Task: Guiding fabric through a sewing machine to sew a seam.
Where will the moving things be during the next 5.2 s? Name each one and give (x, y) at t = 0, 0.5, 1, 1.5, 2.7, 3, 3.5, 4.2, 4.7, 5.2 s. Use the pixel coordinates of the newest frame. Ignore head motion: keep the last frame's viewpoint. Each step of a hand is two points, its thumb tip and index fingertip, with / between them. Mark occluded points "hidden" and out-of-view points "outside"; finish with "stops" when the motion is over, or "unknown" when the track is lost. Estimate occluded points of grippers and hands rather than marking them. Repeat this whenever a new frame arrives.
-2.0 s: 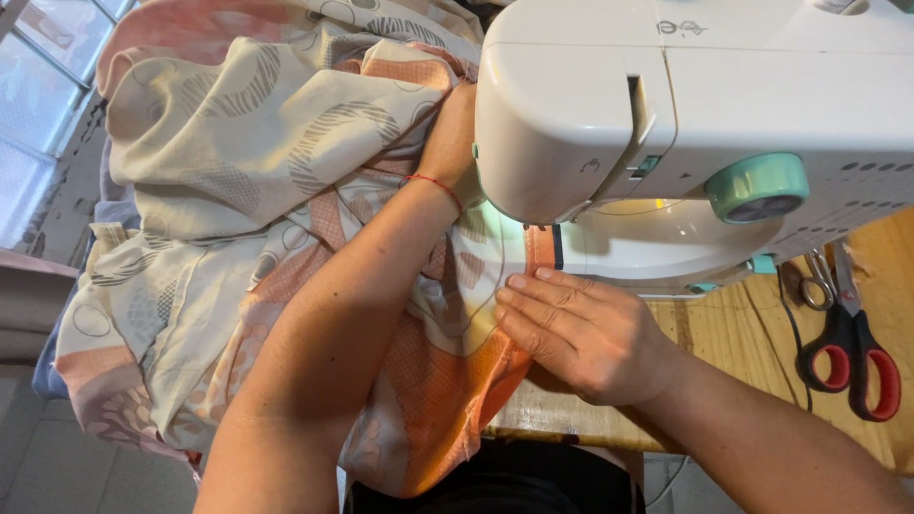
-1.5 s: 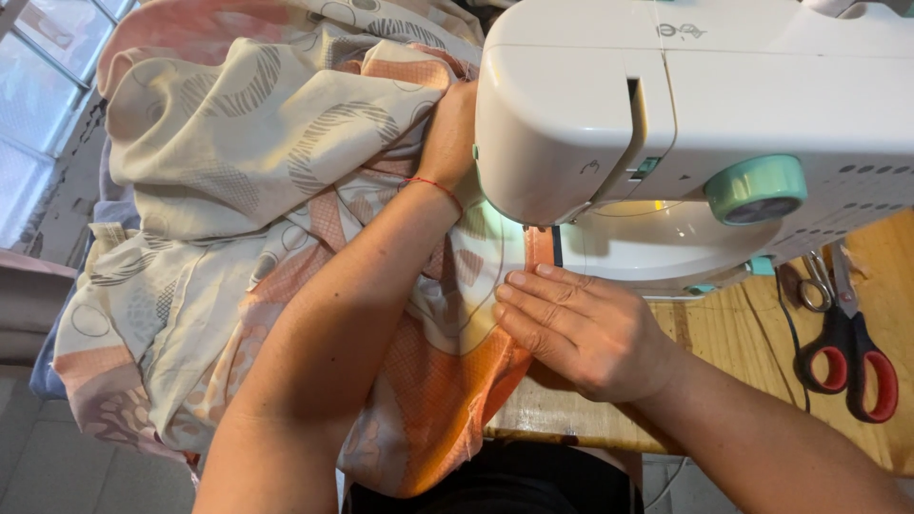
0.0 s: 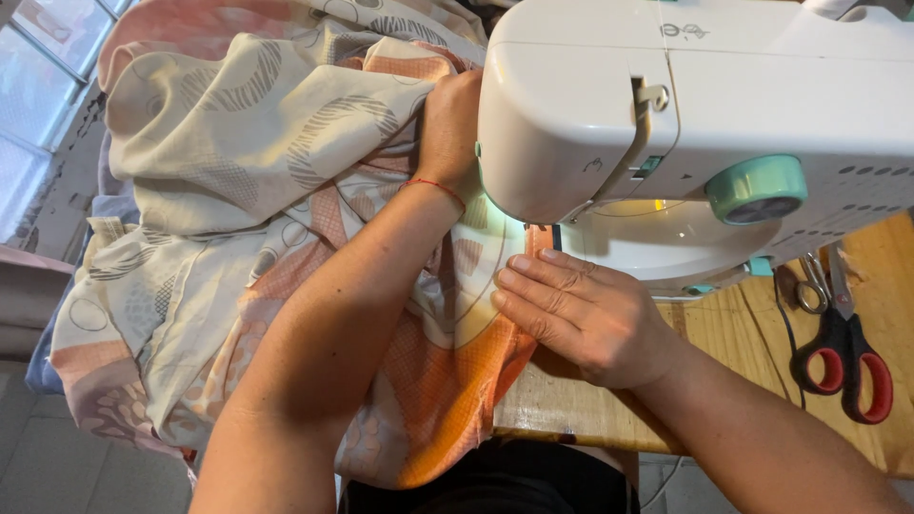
cream and orange patterned fabric: (326, 214) (325, 214) (320, 221) (322, 246) (325, 258) (331, 245) (330, 226) stops
left hand: (497, 112)/(482, 122) (500, 109)/(481, 121) (484, 129)/(498, 110) (508, 366)/(500, 358) (493, 474)/(519, 467) (486, 288)/(491, 215) (478, 153)/(482, 158) (508, 145)/(513, 149) stops
right hand: (536, 322)/(497, 297) (535, 315)/(497, 293) (529, 314)/(496, 293) (534, 318)/(498, 298) (540, 358)/(507, 341) (544, 355)/(511, 338) (536, 365)/(508, 346) (532, 350)/(502, 330) (533, 343)/(500, 323) (535, 334)/(502, 317)

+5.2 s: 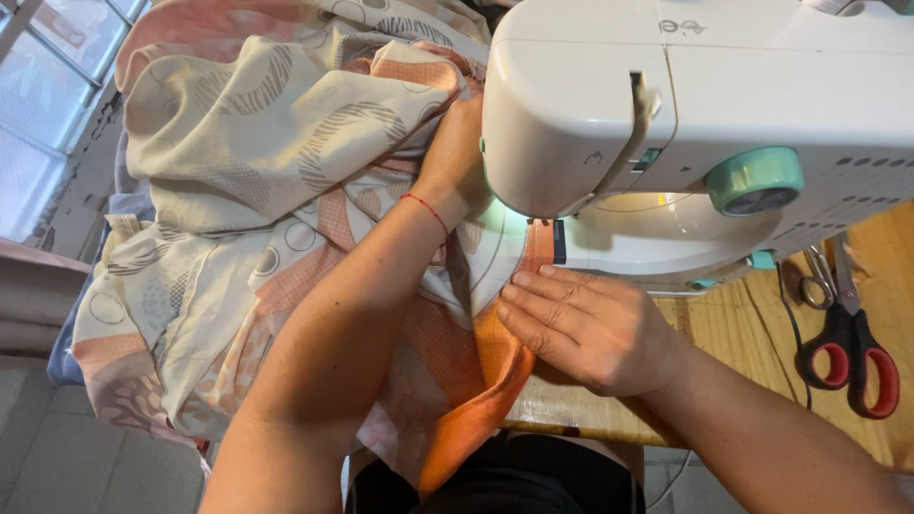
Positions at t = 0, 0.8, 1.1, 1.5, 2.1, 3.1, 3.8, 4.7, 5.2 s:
cream and orange patterned fabric: (331, 220) (332, 220) (333, 220) (333, 219) (334, 218) (336, 216) (336, 215) (334, 245) (336, 248)
left hand: (505, 144)/(513, 145) (507, 138)/(515, 138) (510, 134)/(518, 133) (510, 128)/(519, 127) (512, 124)/(522, 119) (516, 115)/(526, 108) (518, 107)/(530, 98) (506, 380)/(504, 388) (553, 466)/(530, 477)
right hand: (528, 331)/(496, 314) (532, 324)/(499, 305) (532, 320)/(499, 301) (533, 315)/(501, 296) (532, 307)/(501, 286) (532, 290)/(503, 272) (533, 282)/(508, 263) (553, 287)/(518, 270) (554, 310)/(518, 299)

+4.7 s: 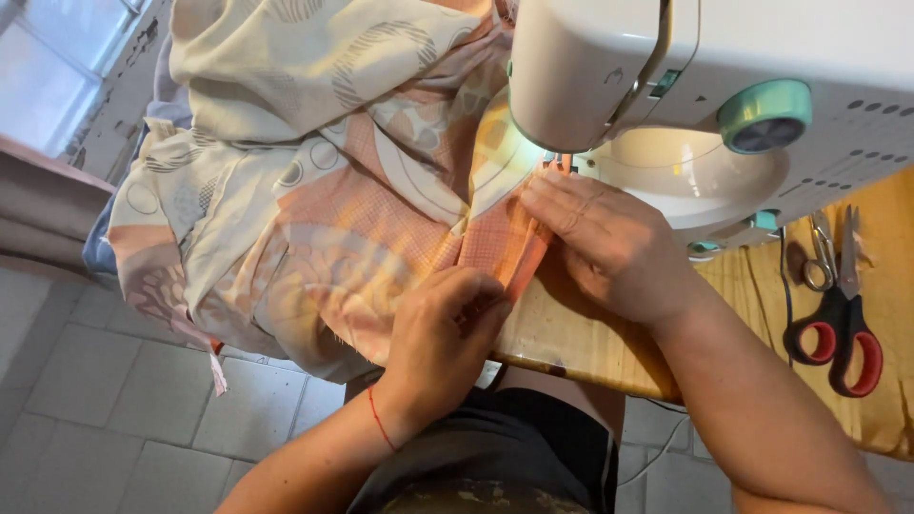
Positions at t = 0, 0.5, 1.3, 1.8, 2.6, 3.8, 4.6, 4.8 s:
left hand: (504, 304)/(500, 310) (537, 384)/(515, 390) (531, 377)/(485, 294) (503, 389)/(491, 368) (499, 389)/(498, 365) (541, 94)/(539, 100) (546, 81)/(540, 84) (548, 76)/(541, 80)
right hand: (560, 222)/(529, 196) (558, 239)/(525, 227) (521, 307)/(492, 273) (524, 277)/(492, 259) (521, 299)/(488, 277) (519, 296)/(489, 279) (526, 278)/(494, 258) (529, 275)/(495, 255)

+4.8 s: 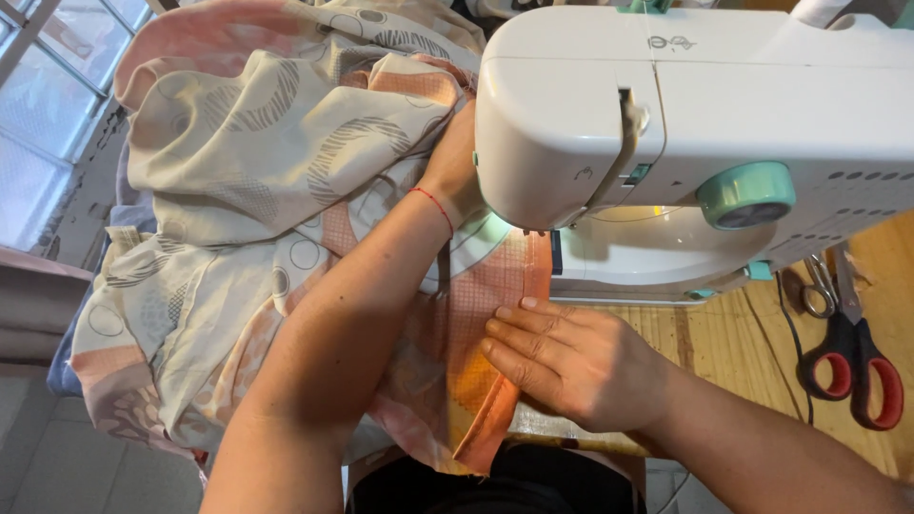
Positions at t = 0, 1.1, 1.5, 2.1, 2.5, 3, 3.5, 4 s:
cream and orange patterned fabric: (336, 233) (338, 232) (338, 232) (338, 231) (338, 231) (337, 231) (336, 241) (332, 263)
left hand: (517, 138)/(510, 141) (511, 122)/(499, 126) (508, 122)/(494, 127) (505, 114)/(489, 123) (503, 109)/(485, 121) (499, 105)/(479, 121) (494, 136)/(502, 116) (550, 459)/(475, 381)
right hand: (526, 368)/(487, 346) (529, 350)/(492, 331) (529, 349)/(493, 327) (533, 339)/(495, 319) (529, 334)/(496, 316) (527, 335)/(494, 317) (529, 344)/(489, 321) (533, 327)/(497, 322)

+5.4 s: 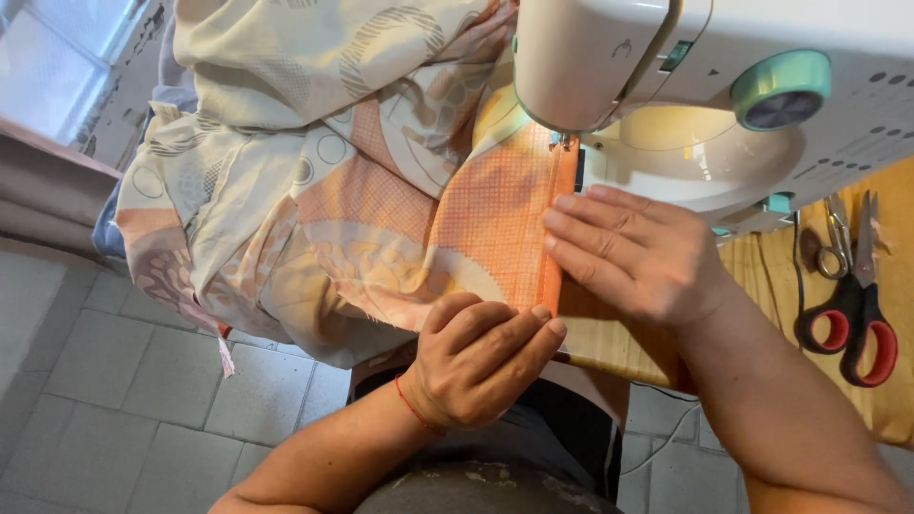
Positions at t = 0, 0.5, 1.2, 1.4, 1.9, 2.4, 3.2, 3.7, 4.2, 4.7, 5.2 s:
left hand: (550, 339)/(558, 328) (546, 312)/(556, 311) (560, 303)/(576, 286) (569, 300)/(582, 285) (541, 316)/(552, 308) (494, 102)/(481, 117) (552, 82)/(545, 93) (551, 81)/(542, 88) (555, 74)/(542, 77) (553, 67)/(537, 67) (552, 60)/(533, 59)
right hand: (560, 250)/(543, 242) (539, 303)/(536, 269) (581, 167)/(552, 156) (577, 161)/(551, 153) (535, 265)/(507, 250) (527, 285)/(495, 265) (535, 278)/(503, 255) (539, 272)/(505, 249) (544, 271)/(507, 244) (545, 268)/(508, 243) (545, 262)/(508, 238)

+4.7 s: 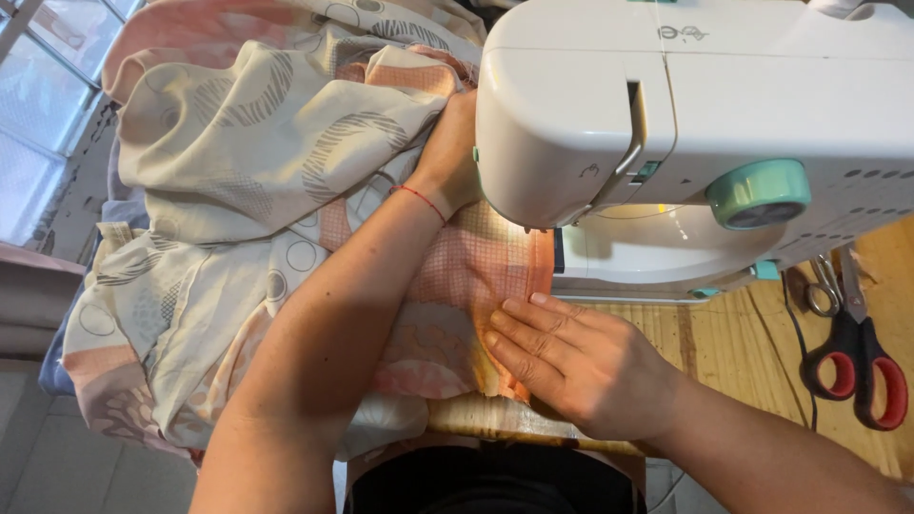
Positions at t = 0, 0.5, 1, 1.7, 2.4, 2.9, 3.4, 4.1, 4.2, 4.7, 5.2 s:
cream and orange patterned fabric: (333, 228) (332, 229) (333, 230) (328, 245) (322, 259) stops
left hand: (512, 141)/(496, 143) (509, 133)/(490, 135) (507, 133)/(484, 134) (450, 263)/(473, 199) (477, 376)/(504, 374) (494, 363)/(498, 365) (498, 365)/(503, 361) (492, 359)/(508, 362) (503, 360)/(507, 364) (496, 351)/(506, 349) (503, 346)/(503, 352)
right hand: (533, 369)/(490, 342) (533, 362)/(490, 336) (532, 356)/(489, 330) (513, 344)/(496, 318) (520, 352)/(500, 323) (510, 367)/(499, 332) (518, 363)/(505, 330) (530, 338)/(506, 323) (528, 339)/(508, 323) (525, 350)/(519, 341) (528, 359)/(528, 338)

